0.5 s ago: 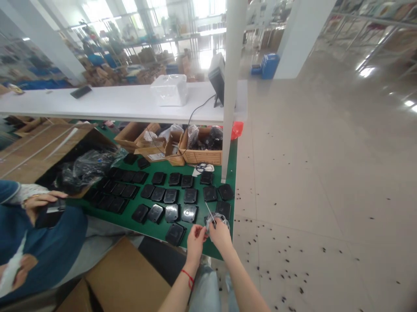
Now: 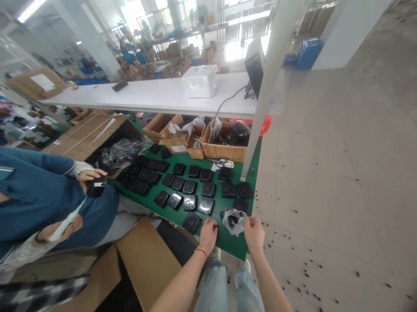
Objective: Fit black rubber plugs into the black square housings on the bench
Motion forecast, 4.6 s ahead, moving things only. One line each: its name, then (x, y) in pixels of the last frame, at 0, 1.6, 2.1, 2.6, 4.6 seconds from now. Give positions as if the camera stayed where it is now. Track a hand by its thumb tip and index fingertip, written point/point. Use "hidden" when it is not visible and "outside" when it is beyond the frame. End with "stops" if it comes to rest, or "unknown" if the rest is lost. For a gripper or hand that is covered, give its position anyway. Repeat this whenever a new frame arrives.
clear plastic bag of black plugs: (233, 221) (234, 203) (234, 203) (234, 203) hidden
left hand: (214, 230)/(217, 228) outside unknown

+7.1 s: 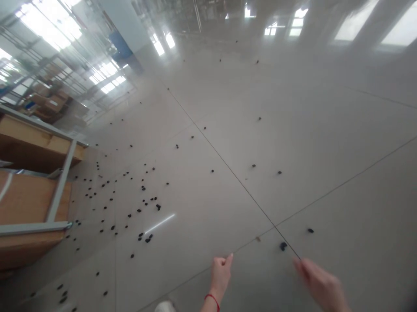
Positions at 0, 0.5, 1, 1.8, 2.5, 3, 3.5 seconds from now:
handful of black rubber plugs: hidden hidden (75, 259) (118, 267) (119, 256) (119, 249) (122, 227)
left hand: (232, 251)/(224, 269) (230, 247)/(225, 267) (82, 239)/(91, 238) (118, 261)/(123, 267) (143, 262)/(143, 265) (118, 240)/(122, 243) (121, 222)/(121, 222)

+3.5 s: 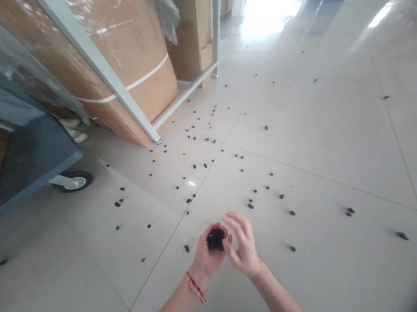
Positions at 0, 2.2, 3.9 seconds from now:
handful of black rubber plugs: (216, 239) hidden (287, 289)
right hand: (229, 235)/(226, 219) (345, 204)/(349, 214) (366, 230)/(369, 236)

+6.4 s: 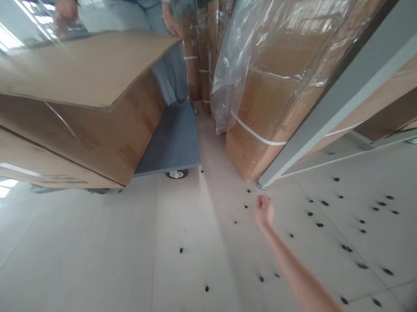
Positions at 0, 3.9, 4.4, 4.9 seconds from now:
right hand: (254, 198)/(251, 201) (269, 305)/outside unknown

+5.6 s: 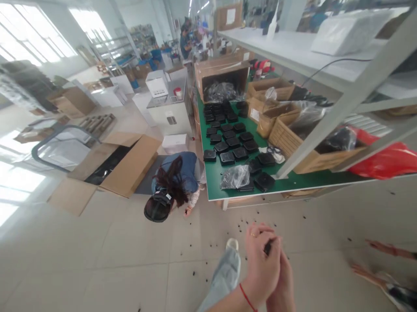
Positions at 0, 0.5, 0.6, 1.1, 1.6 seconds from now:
handful of black rubber plugs: (268, 248) (254, 189) (251, 186) (240, 180) (232, 176)
right hand: (273, 242)/(264, 234) (248, 182)/(243, 180) (244, 180)/(240, 178) (235, 177)/(233, 176) (234, 176)/(231, 175)

